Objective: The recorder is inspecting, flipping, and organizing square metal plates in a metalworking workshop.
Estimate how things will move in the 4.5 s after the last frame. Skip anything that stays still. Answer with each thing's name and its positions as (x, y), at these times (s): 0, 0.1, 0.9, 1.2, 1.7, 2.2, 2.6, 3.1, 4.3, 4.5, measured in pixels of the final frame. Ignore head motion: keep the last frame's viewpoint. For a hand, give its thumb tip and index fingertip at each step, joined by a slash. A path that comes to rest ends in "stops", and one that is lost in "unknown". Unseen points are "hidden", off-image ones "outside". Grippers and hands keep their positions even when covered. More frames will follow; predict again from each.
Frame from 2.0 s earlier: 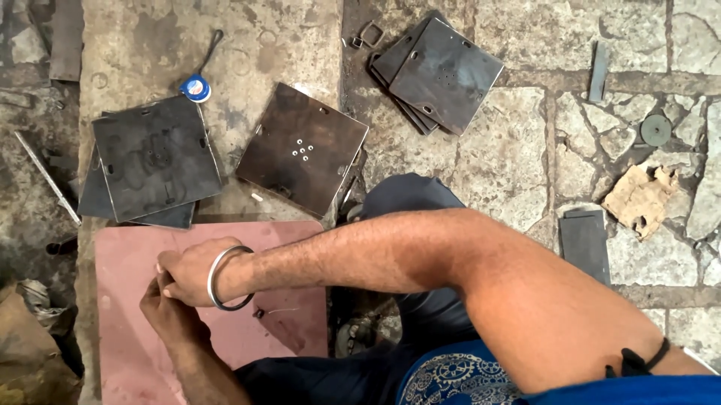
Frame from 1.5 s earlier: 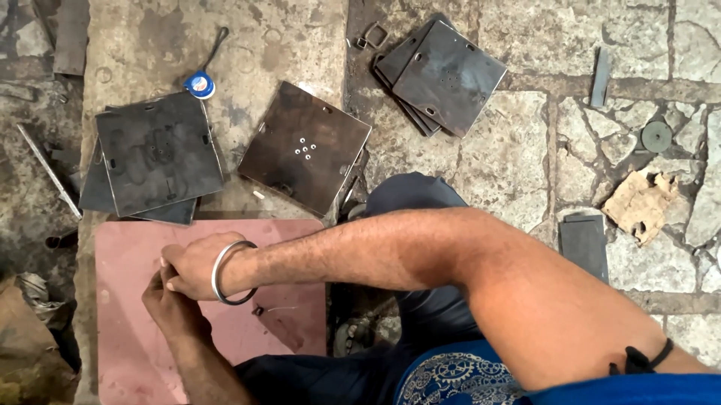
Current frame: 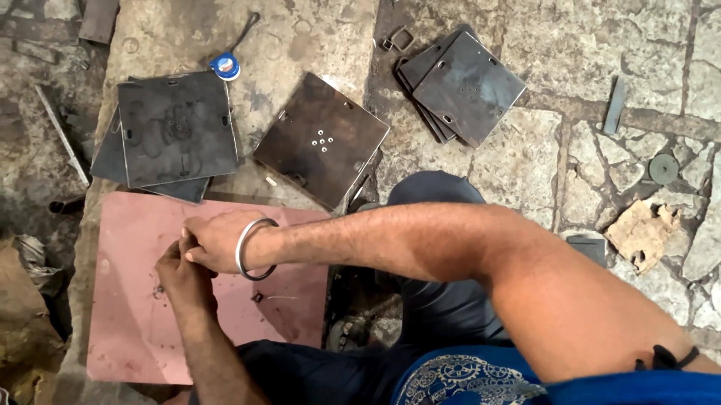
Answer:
left hand: (182, 228)/(206, 245) (183, 228)/(207, 245) (187, 228)/(210, 249) (190, 226)/(211, 245) (195, 227)/(214, 241) (200, 222)/(214, 230) stops
right hand: (191, 254)/(197, 236) (191, 254)/(198, 236) (195, 254)/(198, 235) (197, 252)/(200, 230) (198, 251)/(204, 232) (209, 245)/(204, 214) (209, 245)/(203, 213) (209, 246)/(205, 215) (207, 245)/(193, 206) (207, 246)/(194, 207)

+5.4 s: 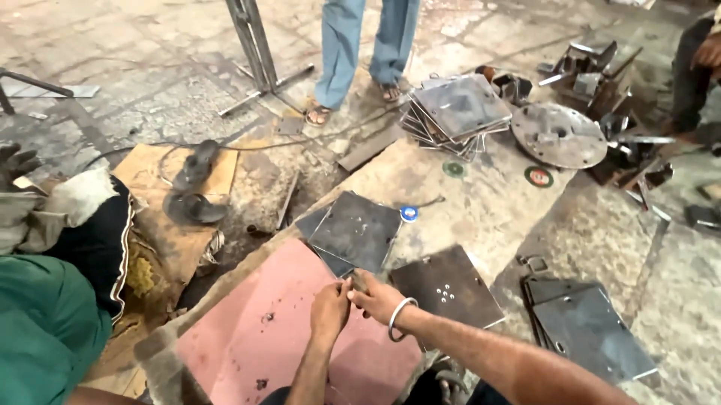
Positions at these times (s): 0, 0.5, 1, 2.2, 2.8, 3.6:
left hand: (349, 280)/(350, 292) (346, 277)/(348, 285) (362, 277)/(360, 292) (367, 264)/(365, 282) (358, 274)/(356, 289) (399, 282)/(399, 285)
right hand: (350, 295)/(355, 272) (351, 290)/(355, 270) (371, 285)/(371, 272) (365, 274)/(368, 257) (360, 289)/(356, 275) (404, 291)/(401, 288)

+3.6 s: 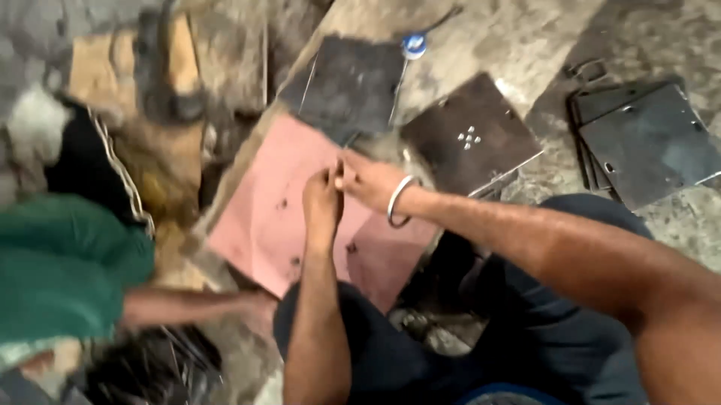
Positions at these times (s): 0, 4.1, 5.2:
left hand: (314, 183)/(318, 183) (256, 214)/(260, 228) (191, 245)/(209, 197)

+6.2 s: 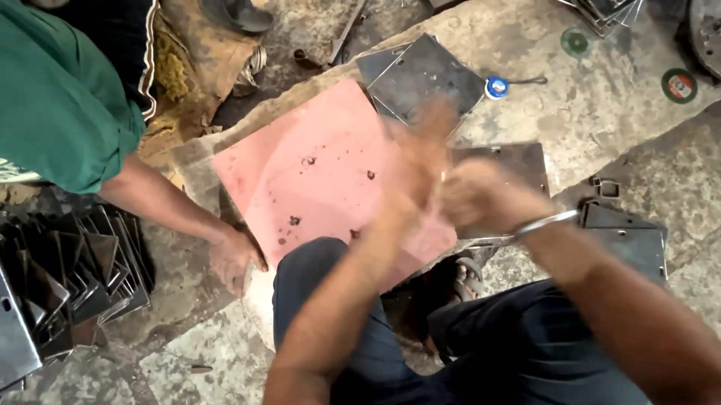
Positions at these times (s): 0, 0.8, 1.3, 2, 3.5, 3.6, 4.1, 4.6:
left hand: (387, 132)/(421, 129) (393, 145)/(434, 120) (361, 140)/(404, 116) (318, 139)/(359, 108) (320, 133)/(363, 104) stops
right hand: (477, 169)/(486, 198) (405, 199)/(423, 223) (379, 245)/(395, 239) (372, 251)/(381, 203) (378, 265)/(375, 201) (378, 264)/(376, 201) (375, 266)/(373, 203) (374, 269)/(371, 205)

